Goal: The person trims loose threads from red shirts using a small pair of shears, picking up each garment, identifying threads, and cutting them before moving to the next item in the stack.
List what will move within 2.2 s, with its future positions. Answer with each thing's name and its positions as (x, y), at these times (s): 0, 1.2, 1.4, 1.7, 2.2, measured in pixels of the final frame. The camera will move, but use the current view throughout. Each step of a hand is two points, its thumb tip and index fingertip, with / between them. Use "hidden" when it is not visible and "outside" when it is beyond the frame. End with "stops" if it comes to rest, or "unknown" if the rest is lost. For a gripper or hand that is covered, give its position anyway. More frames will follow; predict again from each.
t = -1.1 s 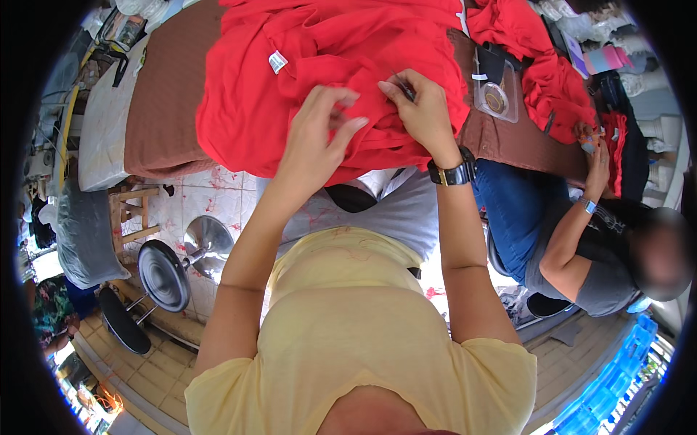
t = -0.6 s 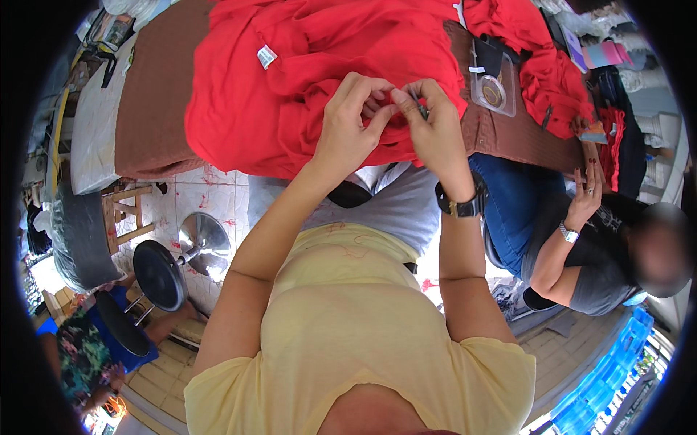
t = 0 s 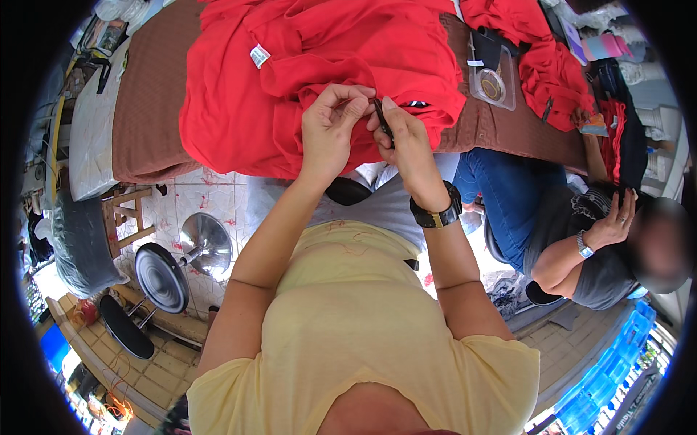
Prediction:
small black thread shears: (384, 122) (419, 127) (419, 129) (416, 131) (416, 135)
left hand: (362, 98)/(365, 97) (375, 114)/(371, 110) (378, 118)/(372, 111) (372, 114)/(369, 107) (369, 119)/(366, 123)
right hand: (390, 99)/(372, 130) (397, 109)/(394, 113) (398, 110)/(395, 114) (392, 114)/(390, 118) (408, 117)/(392, 129)

